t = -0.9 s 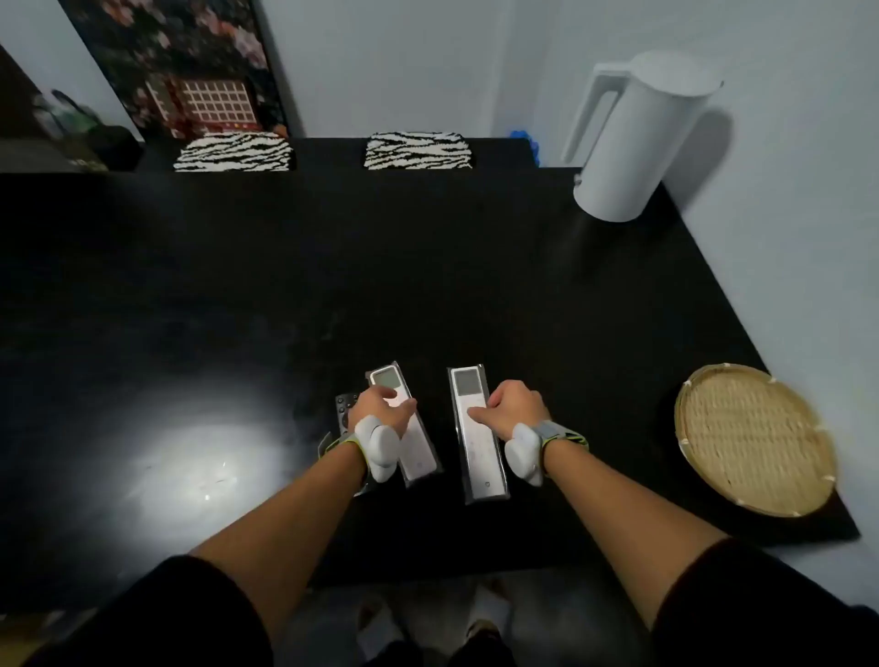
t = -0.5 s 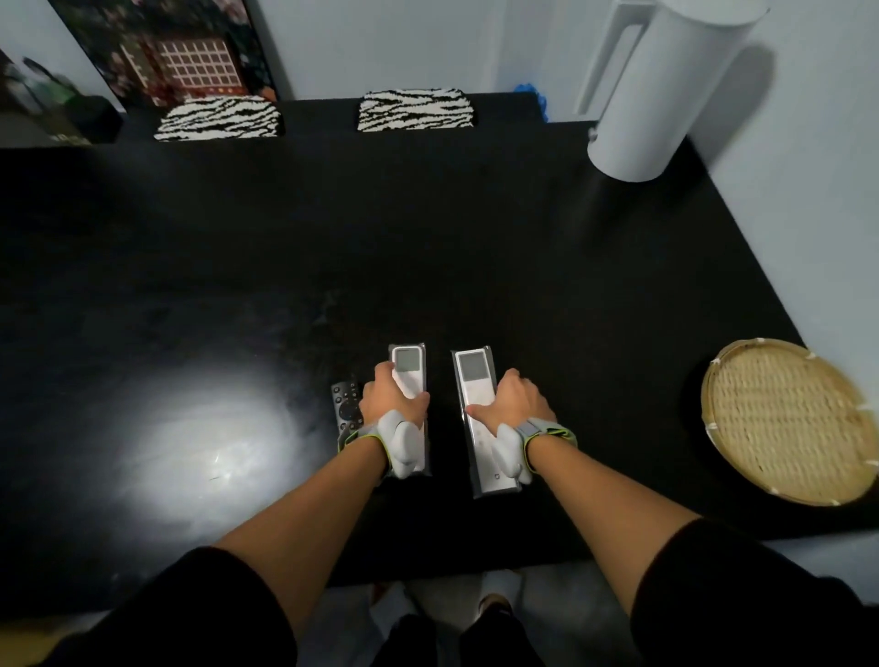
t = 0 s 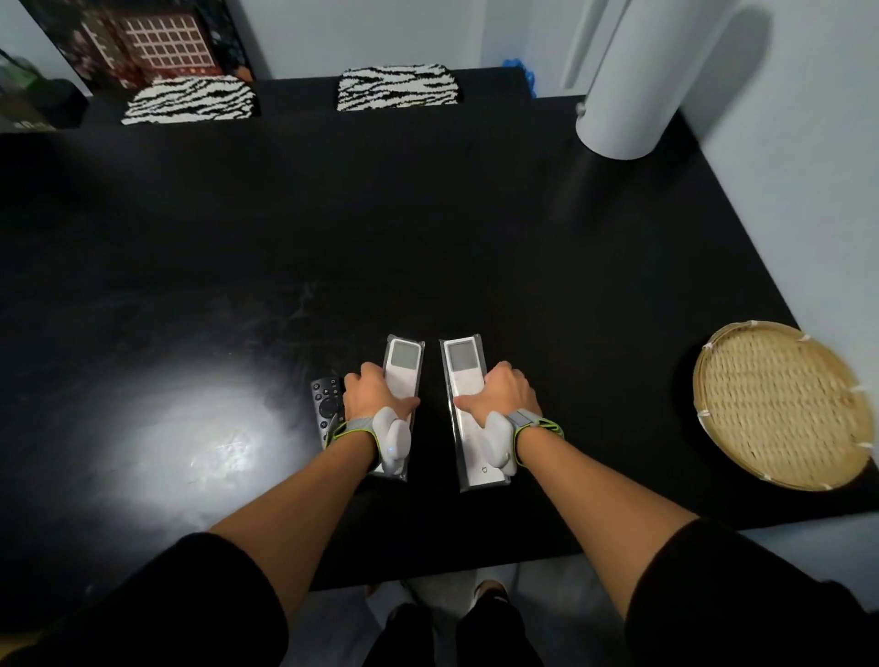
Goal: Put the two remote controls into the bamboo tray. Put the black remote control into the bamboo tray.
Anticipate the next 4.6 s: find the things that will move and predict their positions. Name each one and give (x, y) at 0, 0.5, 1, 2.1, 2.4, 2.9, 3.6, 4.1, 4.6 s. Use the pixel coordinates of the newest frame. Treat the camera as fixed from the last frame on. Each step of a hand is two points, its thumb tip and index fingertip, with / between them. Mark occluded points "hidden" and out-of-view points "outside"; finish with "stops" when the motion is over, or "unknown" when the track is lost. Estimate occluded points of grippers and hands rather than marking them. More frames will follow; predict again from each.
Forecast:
white remote in plastic sleeve: (397, 406) (424, 396) (569, 381) (760, 405) (765, 413) (778, 418) (785, 415) stops
white remote in plastic sleeve: (472, 411) (505, 394) (739, 379) (831, 403) (835, 407) (828, 408) (836, 414) stops
left hand: (419, 400)/(385, 379) (434, 378)/(419, 375) (583, 363)/(564, 357) (774, 389)/(756, 384) (773, 398)/(759, 394) (775, 394)/(775, 399) (627, 294)/(624, 301) (286, 322)/(297, 328) (229, 399)/(242, 402)
right hand: (456, 402)/(491, 382) (491, 379)/(508, 373) (728, 355)/(745, 355) (814, 408)/(833, 373) (841, 393)/(843, 383) (864, 413)/(844, 386) (752, 323)/(735, 318) (427, 344)/(437, 342) (306, 445)/(351, 405)

